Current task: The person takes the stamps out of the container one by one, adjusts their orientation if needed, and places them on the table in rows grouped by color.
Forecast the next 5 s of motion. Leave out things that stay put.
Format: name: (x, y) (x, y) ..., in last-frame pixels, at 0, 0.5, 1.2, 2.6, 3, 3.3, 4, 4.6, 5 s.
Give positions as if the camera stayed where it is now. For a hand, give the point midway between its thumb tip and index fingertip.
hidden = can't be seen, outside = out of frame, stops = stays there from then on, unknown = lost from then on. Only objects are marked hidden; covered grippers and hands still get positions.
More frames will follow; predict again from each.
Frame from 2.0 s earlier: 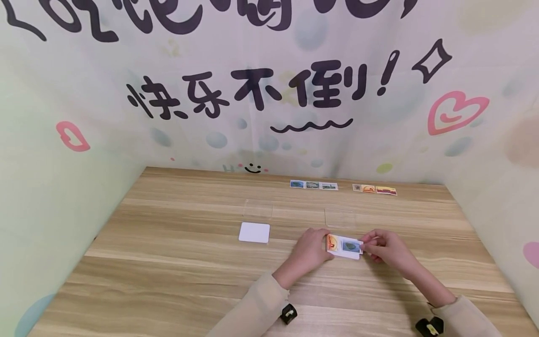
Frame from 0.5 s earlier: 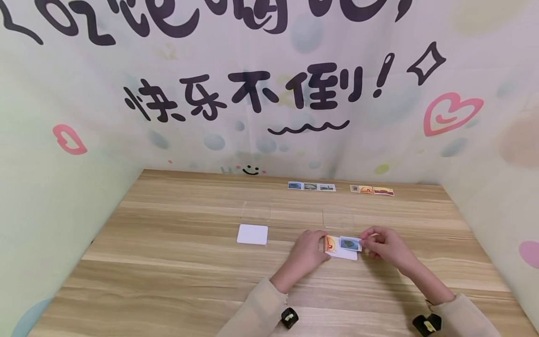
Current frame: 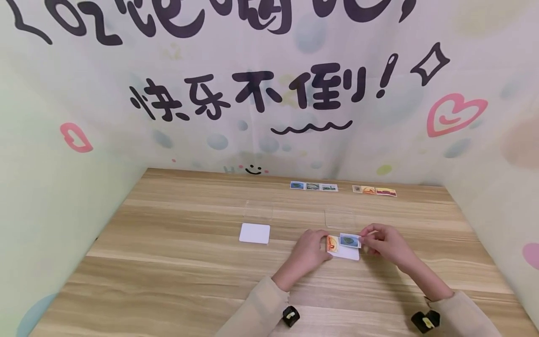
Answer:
blue-green landscape stamp: (349, 241) (347, 236) (343, 228) (339, 215) (338, 213) (337, 211) (333, 206) (331, 202) (328, 200)
right hand: (359, 239) (356, 234) (351, 227) (347, 214) (346, 211) (346, 209) (342, 205) (338, 200) (337, 198)

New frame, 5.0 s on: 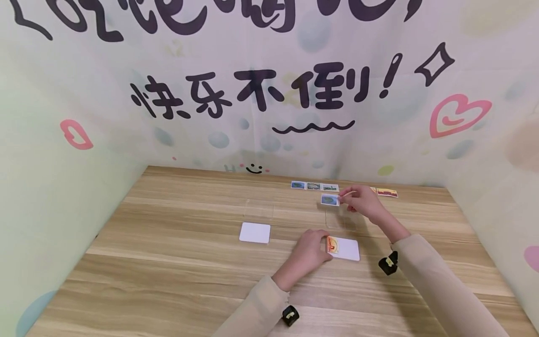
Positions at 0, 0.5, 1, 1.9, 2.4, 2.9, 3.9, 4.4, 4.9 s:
blue-green landscape stamp: (329, 200) (328, 198) (325, 196) (320, 193) (316, 192) (313, 189) (306, 186) (303, 187) (301, 186)
right hand: (338, 198) (336, 195) (333, 193) (328, 190) (325, 189) (321, 187) (314, 184) (311, 184) (308, 184)

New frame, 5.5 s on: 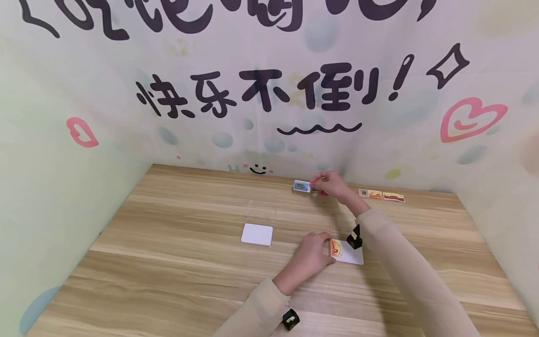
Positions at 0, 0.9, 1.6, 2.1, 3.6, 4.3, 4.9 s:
blue-green landscape stamp: (302, 186) (298, 186) (294, 185) (291, 185) stops
right hand: (309, 184) (305, 184) (302, 184) (298, 184) stops

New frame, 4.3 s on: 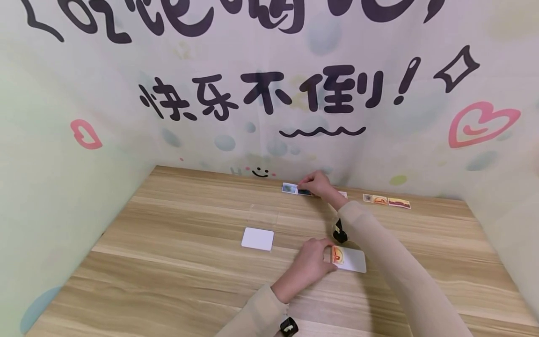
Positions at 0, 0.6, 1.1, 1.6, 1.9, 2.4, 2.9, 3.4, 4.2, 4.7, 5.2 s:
right hand: (298, 187) (296, 187) (297, 186) (296, 185) (297, 185) (301, 183) (304, 184) (307, 186) (311, 188) (315, 191) (319, 193)

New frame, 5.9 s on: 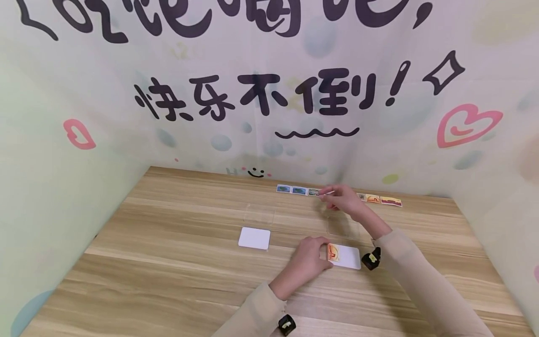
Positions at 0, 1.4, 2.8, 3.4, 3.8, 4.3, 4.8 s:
right hand: (319, 196) (327, 203) (334, 213) (335, 215) (336, 217) (337, 220) (339, 224)

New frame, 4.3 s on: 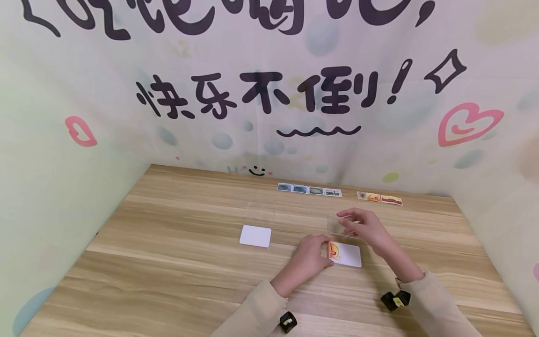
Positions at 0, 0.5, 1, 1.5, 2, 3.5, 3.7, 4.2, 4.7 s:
right hand: (338, 219) (340, 222) (342, 228) (342, 233) (342, 239) (339, 250) stops

